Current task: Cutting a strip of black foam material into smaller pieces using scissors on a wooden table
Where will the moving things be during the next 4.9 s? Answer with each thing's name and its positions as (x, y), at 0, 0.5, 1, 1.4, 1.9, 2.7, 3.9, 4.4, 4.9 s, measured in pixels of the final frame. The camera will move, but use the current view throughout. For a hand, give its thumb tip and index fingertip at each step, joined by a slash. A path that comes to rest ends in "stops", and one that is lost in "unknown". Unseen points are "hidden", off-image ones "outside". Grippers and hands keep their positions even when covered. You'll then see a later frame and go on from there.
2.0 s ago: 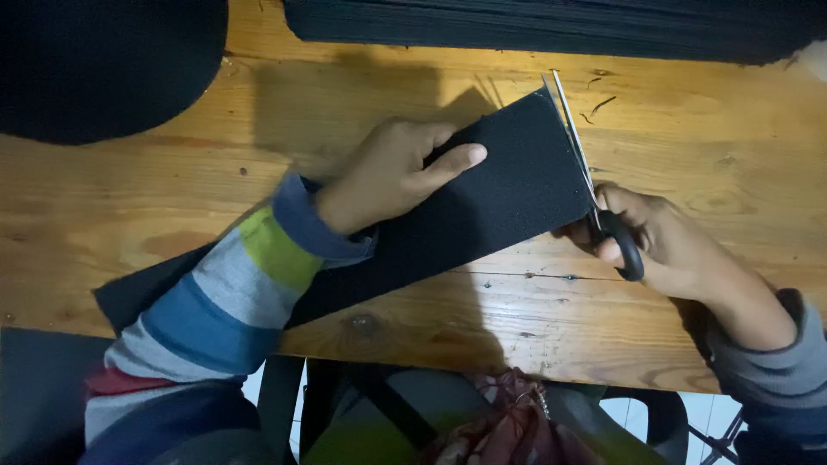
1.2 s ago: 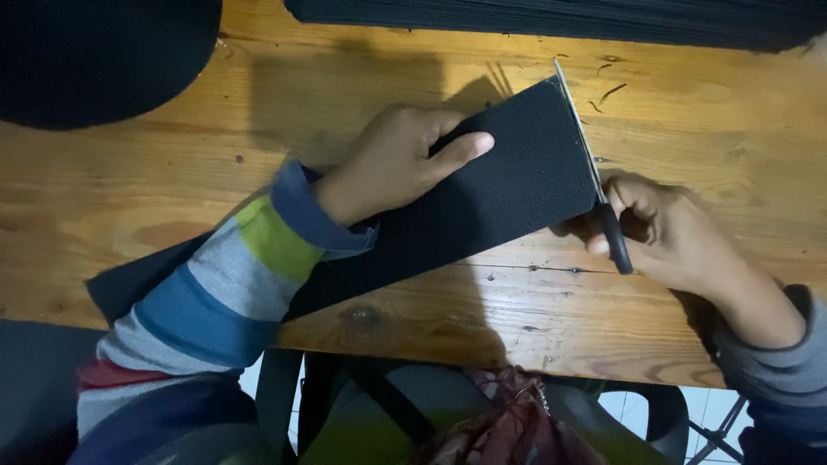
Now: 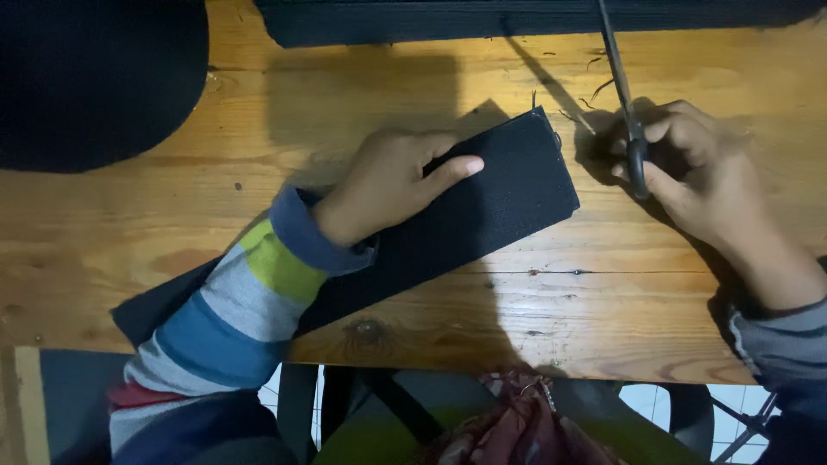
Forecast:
black-handled scissors: (628, 114) (619, 117) (645, 135) (663, 92) (614, 119) (586, 136) stops
right hand: (618, 169)/(633, 153) (625, 163)/(635, 139) (634, 211)/(630, 172) (621, 165)/(626, 124) (605, 187)/(624, 151) (615, 216)/(641, 154) (608, 200)/(635, 159) (623, 184)/(642, 158) (611, 191)/(644, 161)

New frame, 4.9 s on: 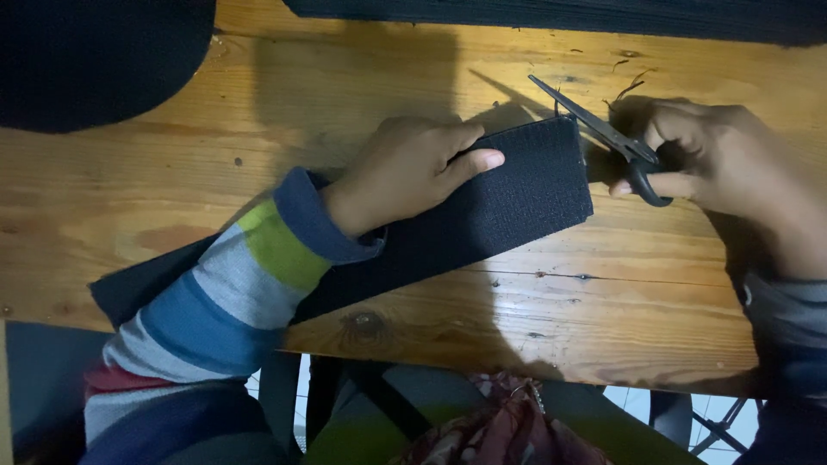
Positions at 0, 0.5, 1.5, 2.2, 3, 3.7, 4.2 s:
black-handled scissors: (610, 137) (635, 129) (618, 144) (612, 143) (607, 144) (657, 118) (660, 119)
right hand: (625, 197)/(663, 169) (640, 203)/(656, 165) (640, 216)/(658, 169) (629, 214)/(652, 173) (624, 210)/(659, 167) (629, 187)/(648, 158) (630, 179)/(666, 158)

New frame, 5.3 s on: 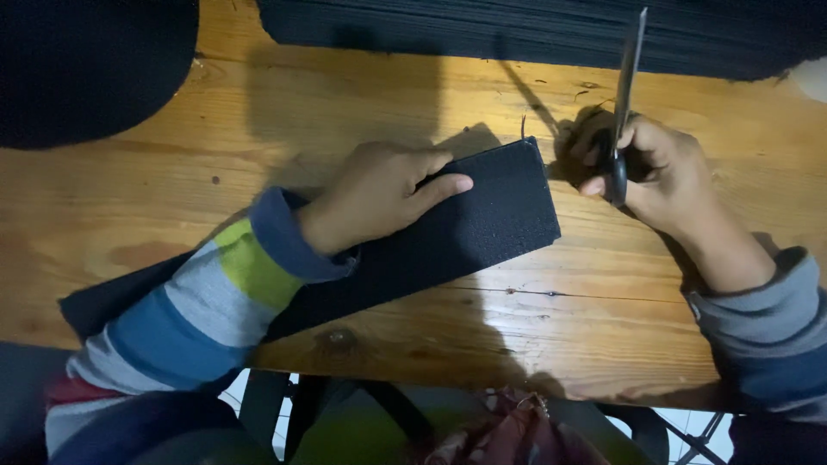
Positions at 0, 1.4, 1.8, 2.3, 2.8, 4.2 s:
black-handled scissors: (622, 123) (578, 149) (584, 171) (575, 184) (569, 179) (565, 178)
left hand: (465, 184)/(413, 191) (466, 186)/(434, 186) (463, 188)/(414, 196) (460, 190)/(424, 192) (460, 189)/(428, 191) (461, 189)/(418, 194)
right hand: (582, 193)/(613, 167) (590, 204)/(600, 179) (602, 235)/(607, 201) (602, 234)/(605, 210) (598, 248)/(611, 198) (584, 235)/(613, 202)

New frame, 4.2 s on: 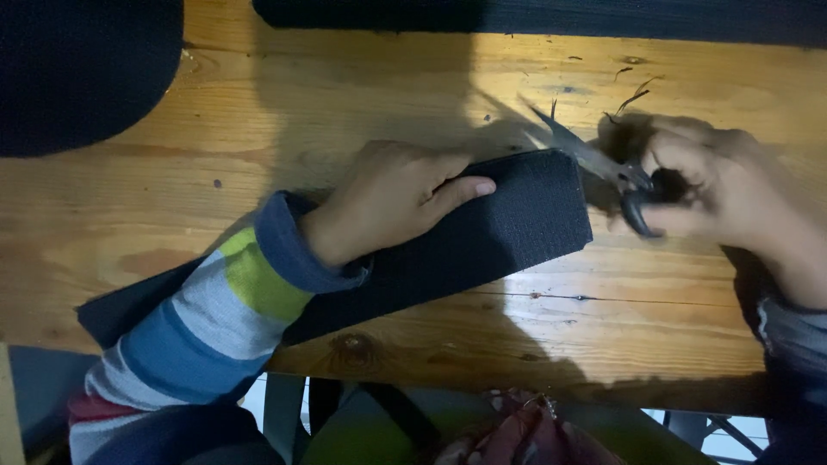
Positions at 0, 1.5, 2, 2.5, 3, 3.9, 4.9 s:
right hand: (623, 230)/(658, 193) (637, 248)/(656, 192) (638, 245)/(662, 189) (636, 243)/(659, 187) (632, 241)/(647, 189) (626, 236)/(657, 195) (632, 218)/(634, 207)

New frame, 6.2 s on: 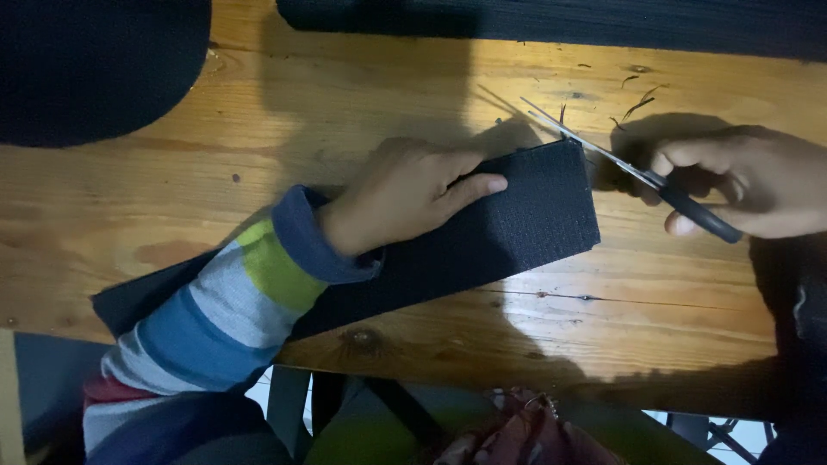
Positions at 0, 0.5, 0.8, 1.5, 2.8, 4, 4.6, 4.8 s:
black-handled scissors: (632, 172) (626, 169) (625, 167) (621, 163) (624, 164) (621, 158) stops
right hand: (671, 227)/(647, 202) (657, 226)/(654, 199) (661, 228)/(650, 197) (650, 220)/(653, 194) (653, 227)/(654, 200) (649, 220)/(658, 194) stops

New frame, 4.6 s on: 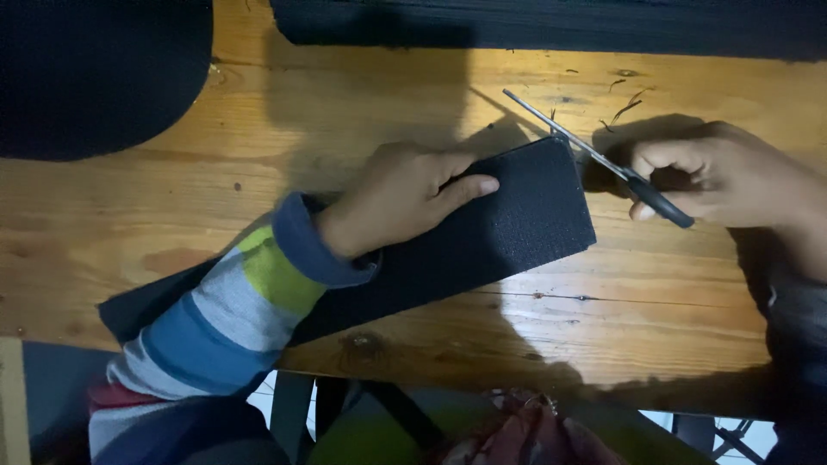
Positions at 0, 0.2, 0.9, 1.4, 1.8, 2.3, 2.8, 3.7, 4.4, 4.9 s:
black-handled scissors: (607, 164) (612, 161) (611, 167) (611, 167) (607, 170) (664, 113) (646, 105) (636, 113) (623, 138) (615, 139)
right hand: (635, 218)/(641, 204) (640, 217)/(649, 201) (639, 227)/(646, 202) (640, 230)/(654, 205) (637, 235)/(655, 206) (652, 194)/(648, 172) (638, 179)/(635, 165) (629, 183)/(630, 170) (615, 203)/(595, 171) (621, 204)/(616, 196)

